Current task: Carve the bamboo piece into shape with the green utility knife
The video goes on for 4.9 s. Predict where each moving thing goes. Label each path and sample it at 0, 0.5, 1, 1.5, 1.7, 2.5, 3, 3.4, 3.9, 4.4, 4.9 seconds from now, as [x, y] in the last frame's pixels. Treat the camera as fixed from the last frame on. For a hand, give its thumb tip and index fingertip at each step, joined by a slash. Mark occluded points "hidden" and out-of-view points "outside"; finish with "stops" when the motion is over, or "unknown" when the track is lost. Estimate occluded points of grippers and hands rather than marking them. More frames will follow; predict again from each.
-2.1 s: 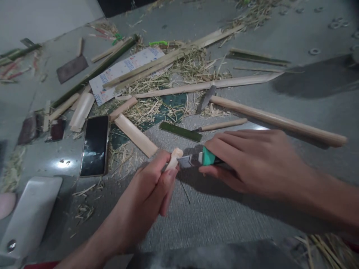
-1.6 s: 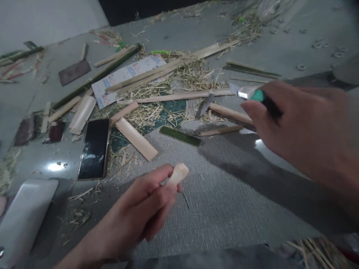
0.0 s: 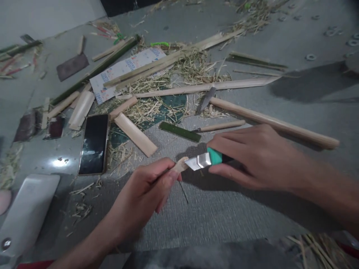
small carved bamboo piece: [177, 169] [178, 172] [181, 176] [181, 175] [181, 175] [181, 177] [181, 177] [181, 179] [175, 172] [176, 174] [176, 176]
green utility knife: [217, 157] [219, 160] [210, 171] [204, 169] [204, 169] [207, 171] [203, 171] [205, 173] [213, 165] [209, 168] [208, 169]
left hand: [176, 168]/[176, 187] [176, 175]/[170, 186] [177, 179]/[168, 189] [176, 178]/[168, 186] [175, 177]/[166, 185] [175, 178]/[165, 187] [175, 178]/[164, 187] [177, 180]/[166, 188] [170, 172]/[159, 185] [170, 174]/[156, 188] [171, 174]/[156, 188]
right hand: [208, 171]/[218, 160] [215, 170]/[224, 164] [207, 175]/[219, 172] [206, 167]/[213, 169] [203, 171]/[214, 169] [201, 175]/[215, 170] [208, 168]/[213, 168] [208, 175]/[217, 177] [200, 170]/[213, 172] [199, 171]/[209, 171] [197, 173]/[207, 176]

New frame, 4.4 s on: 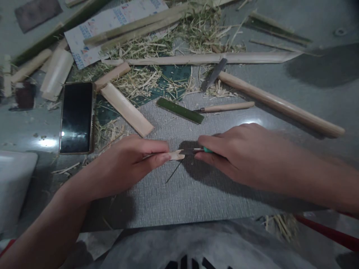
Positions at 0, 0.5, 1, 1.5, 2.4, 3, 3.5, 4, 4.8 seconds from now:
small carved bamboo piece: [173, 155] [174, 158] [172, 147] [175, 146] [171, 136] [170, 141] [171, 135] [174, 145] [176, 147]
green utility knife: [209, 151] [208, 152] [220, 144] [211, 143] [214, 133] [215, 139] [223, 132] [214, 142] [211, 147]
left hand: [167, 156]/[150, 169] [168, 155]/[151, 169] [165, 147]/[153, 163] [169, 146]/[160, 162] [172, 139]/[172, 150] [171, 134]/[163, 166] [169, 129]/[174, 149] [181, 152]/[177, 160] [180, 155]/[167, 166]
right hand: [199, 153]/[208, 154] [196, 155]/[205, 159] [203, 150]/[218, 157] [198, 146]/[212, 155] [212, 137]/[218, 136] [215, 144]/[223, 142] [212, 139]/[222, 134] [202, 145]/[211, 137] [207, 145]/[202, 138]

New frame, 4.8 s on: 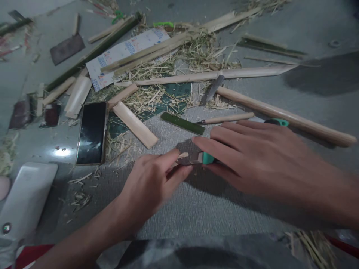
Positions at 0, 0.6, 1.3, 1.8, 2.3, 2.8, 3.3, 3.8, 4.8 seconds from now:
small carved bamboo piece: [179, 158] [177, 157] [173, 161] [177, 152] [178, 159] [180, 161] [177, 164] [176, 167] [178, 182]
green utility knife: [212, 158] [209, 157] [223, 132] [223, 138] [215, 160] [214, 163] [211, 165] [209, 167] [225, 140]
left hand: [184, 166]/[171, 177] [182, 164]/[171, 178] [187, 163]/[165, 179] [180, 150]/[179, 169] [187, 170]/[169, 178] [185, 171]/[168, 180] [181, 171]/[165, 182] [180, 171]/[164, 183] [188, 188]/[157, 192]
right hand: [208, 157]/[203, 149] [206, 154]/[199, 144] [215, 135]/[211, 127] [211, 147]/[206, 132] [207, 164]/[204, 153] [205, 166]/[204, 155] [208, 163]/[205, 157] [209, 161]/[203, 157] [211, 144]/[205, 128]

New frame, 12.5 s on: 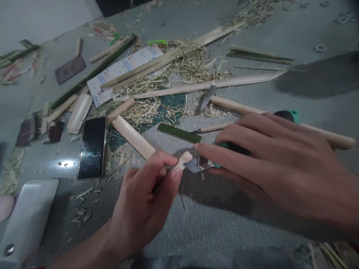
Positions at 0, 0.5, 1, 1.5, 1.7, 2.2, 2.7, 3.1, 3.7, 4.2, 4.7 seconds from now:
small carved bamboo piece: [181, 162] [181, 164] [181, 169] [181, 165] [181, 169] [185, 168] [174, 172] [178, 168] [177, 171] [180, 174] [177, 159]
green utility knife: [225, 153] [224, 154] [225, 156] [218, 163] [222, 157] [242, 135] [238, 167] [232, 172] [230, 178] [229, 174] [232, 163]
left hand: [176, 172]/[179, 176] [177, 172]/[179, 176] [183, 172]/[178, 186] [179, 172]/[178, 179] [184, 172]/[179, 184] [189, 174]/[180, 181] [182, 179]/[177, 158] [190, 179]/[189, 166] [178, 169]/[182, 169] [179, 163]/[181, 169] [179, 158]/[182, 177]
right hand: [214, 163]/[201, 154] [212, 162]/[203, 158] [214, 163]/[203, 161] [210, 166]/[201, 160] [208, 165]/[201, 160] [222, 143]/[218, 147] [202, 184]/[213, 183] [201, 199]/[218, 198] [198, 202]/[210, 198] [201, 201]/[212, 194] [200, 183]/[211, 175]

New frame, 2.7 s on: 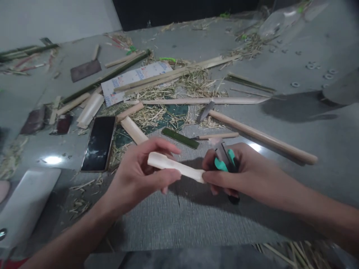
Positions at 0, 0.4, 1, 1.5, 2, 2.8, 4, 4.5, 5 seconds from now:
small carved bamboo piece: [176, 167] [179, 165] [179, 167] [181, 169] [178, 158] [181, 155] [179, 164] stops
green utility knife: [227, 167] [222, 171] [220, 176] [220, 172] [222, 163] [227, 149] [207, 175] [205, 173] [204, 171]
left hand: [183, 172]/[180, 156] [189, 173]/[189, 164] [181, 163]/[182, 166] [183, 159]/[182, 166] [180, 157]/[182, 174] [183, 159]/[186, 166] [208, 180]/[180, 187] [205, 176]/[182, 185] [205, 175]/[182, 184]
right hand: [198, 179]/[207, 180] [196, 192]/[209, 193] [194, 192]/[203, 192] [196, 191]/[205, 189] [197, 178]/[205, 173] [220, 156]/[212, 157] [199, 180]/[196, 166] [199, 179]/[195, 166] [201, 175]/[197, 166]

